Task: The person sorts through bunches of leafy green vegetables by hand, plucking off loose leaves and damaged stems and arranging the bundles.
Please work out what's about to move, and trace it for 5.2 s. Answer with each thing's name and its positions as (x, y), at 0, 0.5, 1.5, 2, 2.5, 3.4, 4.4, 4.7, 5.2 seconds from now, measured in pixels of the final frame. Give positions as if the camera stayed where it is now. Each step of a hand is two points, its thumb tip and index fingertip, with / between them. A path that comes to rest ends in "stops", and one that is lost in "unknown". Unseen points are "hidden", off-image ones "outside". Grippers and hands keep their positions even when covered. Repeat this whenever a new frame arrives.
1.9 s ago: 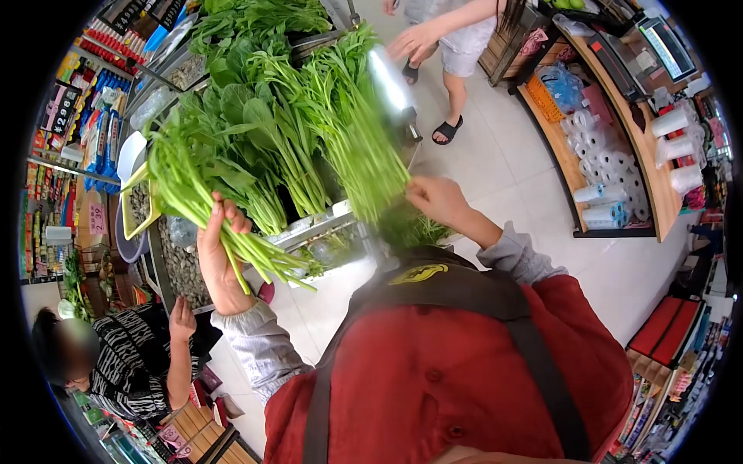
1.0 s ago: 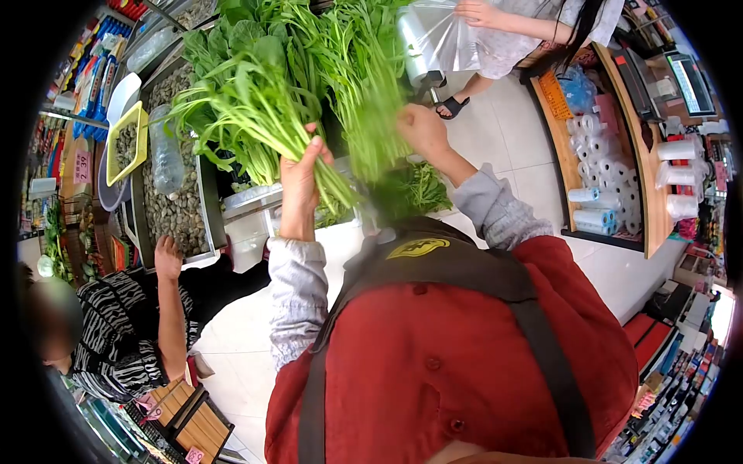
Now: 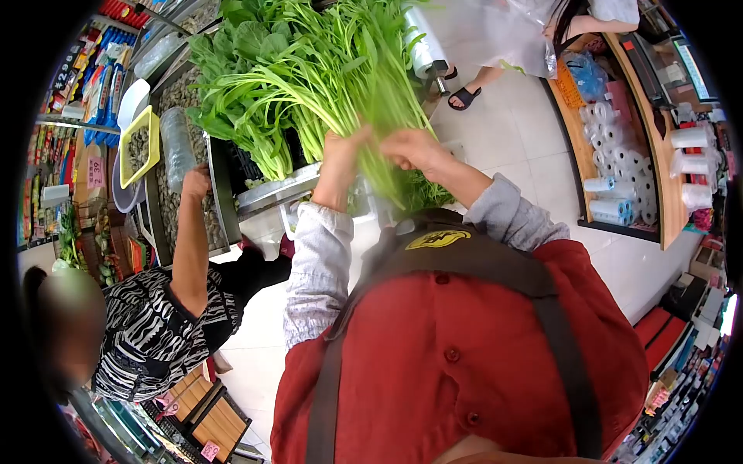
bunch of water spinach: (316, 102) (332, 97) (323, 98) (320, 99) (325, 100) (314, 99) (342, 104) (345, 104) (340, 101)
single water spinach stalk: hidden hidden hidden hidden hidden (408, 78) (383, 105) hidden hidden
left hand: (372, 127)/(365, 119) (376, 127)/(369, 118) (385, 132)/(376, 119) (379, 131)/(374, 122) (363, 117)/(362, 93) (357, 118)/(354, 110) (396, 124)/(385, 115) (398, 131)/(389, 118) (393, 127)/(386, 114)
right hand: (381, 147)/(383, 150) (388, 142)/(389, 148) (385, 117)/(379, 112) (390, 116)/(397, 111) (430, 123)/(436, 120) (427, 94)/(420, 95) (419, 142)/(425, 147) (410, 138)/(413, 141) (405, 118)/(404, 123)

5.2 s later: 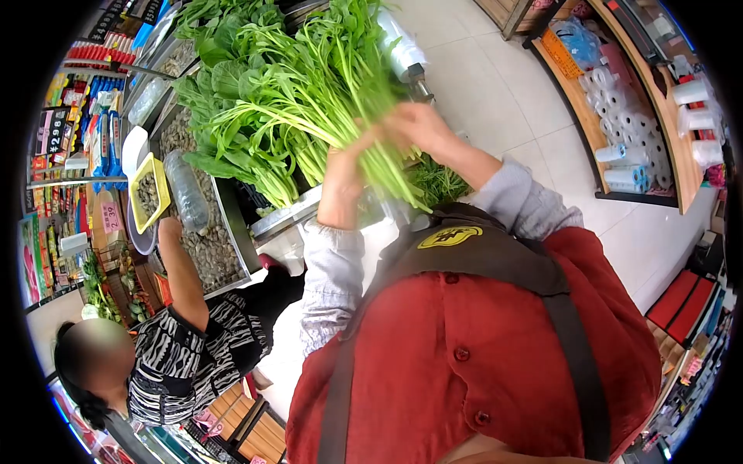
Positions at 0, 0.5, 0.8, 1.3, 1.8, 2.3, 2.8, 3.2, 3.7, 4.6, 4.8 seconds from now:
bunch of water spinach: (318, 118) (309, 123) (308, 118) (304, 117) (277, 115) (244, 130) (280, 112) (296, 108) (323, 97) (331, 100) (331, 97)
left hand: (374, 134)/(366, 123) (359, 138)/(354, 125) (360, 135)/(354, 123) (352, 132)/(349, 120) (301, 132)/(298, 97) (265, 155)/(260, 104) (320, 143)/(317, 107) (348, 125)/(341, 112) (385, 119)/(374, 107) (391, 129)/(380, 117) (391, 129)/(381, 118)
right hand: (386, 122)/(387, 127) (358, 113)/(356, 112) (361, 110)/(358, 109) (372, 113)/(374, 108) (449, 188)/(442, 183) (421, 147)/(422, 149) (399, 123)/(404, 122) (399, 107)/(397, 113) (399, 141)/(408, 151) (398, 135)/(400, 139) (399, 138)/(401, 139)

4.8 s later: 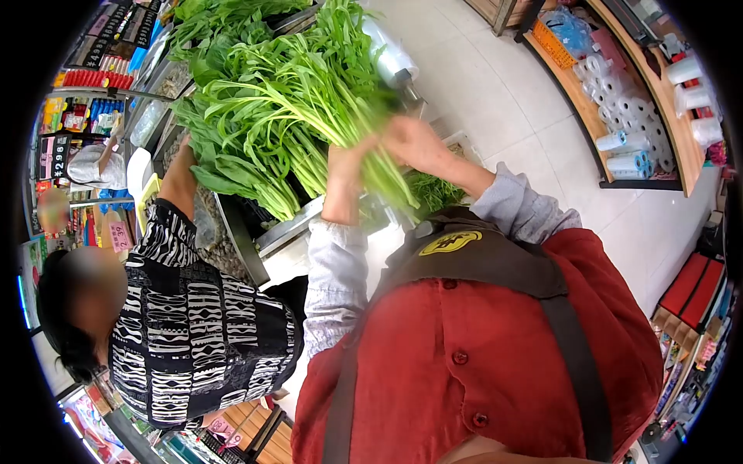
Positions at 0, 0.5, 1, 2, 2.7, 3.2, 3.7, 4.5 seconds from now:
bunch of water spinach: (318, 109) (314, 108) (314, 110) (257, 105) (275, 107) (284, 108) (293, 101) (301, 102)
single water spinach stalk: hidden hidden hidden hidden (357, 66) (351, 81) (338, 105) hidden
left hand: (377, 134)/(367, 125) (375, 141)/(369, 128) (369, 138)/(366, 132) (290, 123)/(284, 105) unknown
right hand: (385, 142)/(387, 143) (358, 107)/(363, 111) (360, 115)/(363, 120) (375, 114)/(384, 109) (364, 107)/(372, 102) (357, 90)/(354, 95) (354, 122)/(354, 119) (370, 129)/(371, 134)

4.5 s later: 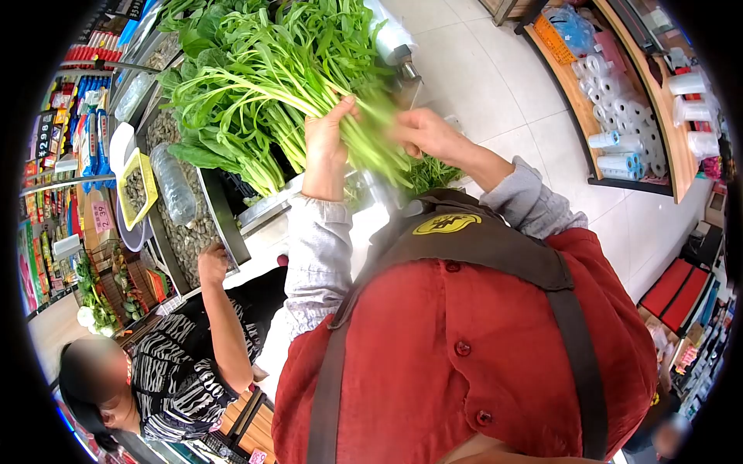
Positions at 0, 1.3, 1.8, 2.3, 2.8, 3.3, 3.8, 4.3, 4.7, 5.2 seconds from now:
bunch of water spinach: (302, 93) (293, 103) (294, 106) (286, 106) (285, 110) (242, 127) (244, 125) (289, 96) (295, 104) (298, 104)
left hand: (349, 96)/(339, 93) (345, 114)/(336, 105) (340, 115)/(332, 104) (337, 120)/(332, 108) (329, 126)/(327, 117) (279, 141)/(276, 118) (291, 137)/(284, 119) (359, 112)/(351, 101) (355, 117)/(348, 107) (357, 122)/(357, 112)
right hand: (389, 135)/(389, 139) (363, 117)/(367, 123) (430, 159)/(448, 160) (377, 161)/(385, 161) (300, 80)/(310, 78) (402, 135)/(416, 127) (374, 106)/(374, 110) (382, 152)/(387, 148) (388, 136)/(391, 140) (353, 113)/(358, 123)

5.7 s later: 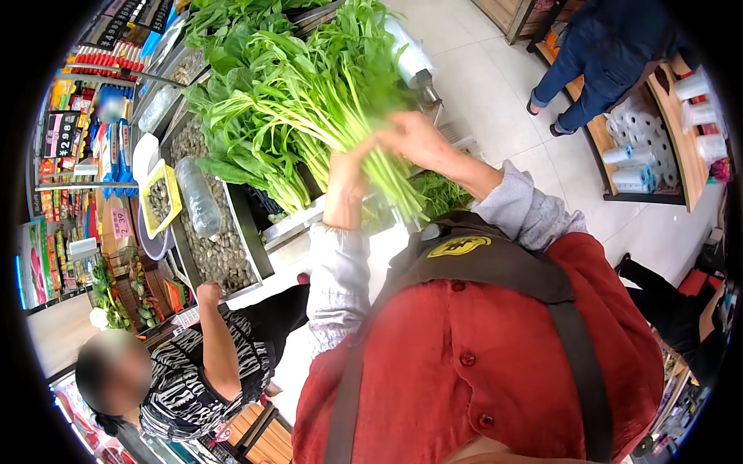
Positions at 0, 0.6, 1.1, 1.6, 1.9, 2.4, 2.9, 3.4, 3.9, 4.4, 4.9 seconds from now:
bunch of water spinach: (320, 121) (327, 120) (333, 118) (325, 114) (321, 117) (323, 111) (324, 114) (281, 123) (268, 135) (306, 129) (322, 123)
single water spinach stalk: hidden hidden hidden hidden hidden hidden hidden hidden (380, 108) (395, 111) (371, 119)
left hand: (372, 135)/(371, 124) (366, 133)/(365, 126) (371, 130)/(367, 120) (376, 127)/(373, 120) (375, 127)/(367, 119) (382, 131)/(380, 126) (388, 136)/(381, 128) (303, 140)/(302, 112) (287, 154)/(290, 125) (352, 139)/(345, 129) (379, 136)/(375, 128)
right hand: (379, 133)/(384, 138) (435, 158)/(443, 156) (403, 173)/(401, 160) (408, 173)/(408, 175) (429, 161)/(431, 157) (380, 123)/(387, 123) (387, 124)/(393, 126) (463, 176)/(466, 173) (386, 142)/(394, 140) (415, 129)/(413, 138) (404, 162)/(408, 171)

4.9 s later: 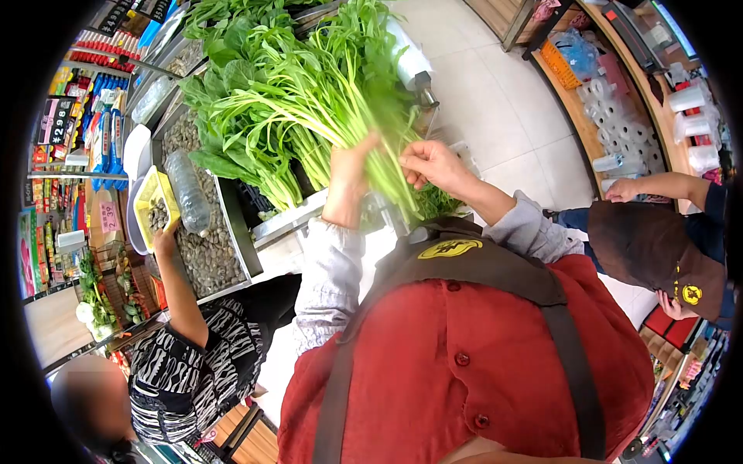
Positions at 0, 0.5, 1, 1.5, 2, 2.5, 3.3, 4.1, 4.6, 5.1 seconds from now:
bunch of water spinach: (320, 118) (329, 113) (325, 113) (325, 115) (299, 120) (297, 122) (318, 121) (259, 155) (270, 147) (281, 145)
left hand: (376, 133)/(372, 126) (384, 131)/(376, 123) (387, 139)/(384, 133) (380, 136)/(378, 129) (323, 148)/(334, 134) (316, 156)/(321, 131) (355, 146)/(358, 131) (302, 160)/(296, 150) (322, 154)/(311, 142) (329, 153)/(320, 143)
right hand: (400, 160)/(404, 169) (405, 150)/(405, 158) (385, 132)/(389, 137) (392, 126)/(393, 133) (394, 114)/(400, 114) (440, 180)/(443, 177) (372, 182)/(379, 169) (383, 151)/(389, 149) (374, 147)/(385, 142) (406, 120)/(413, 123)

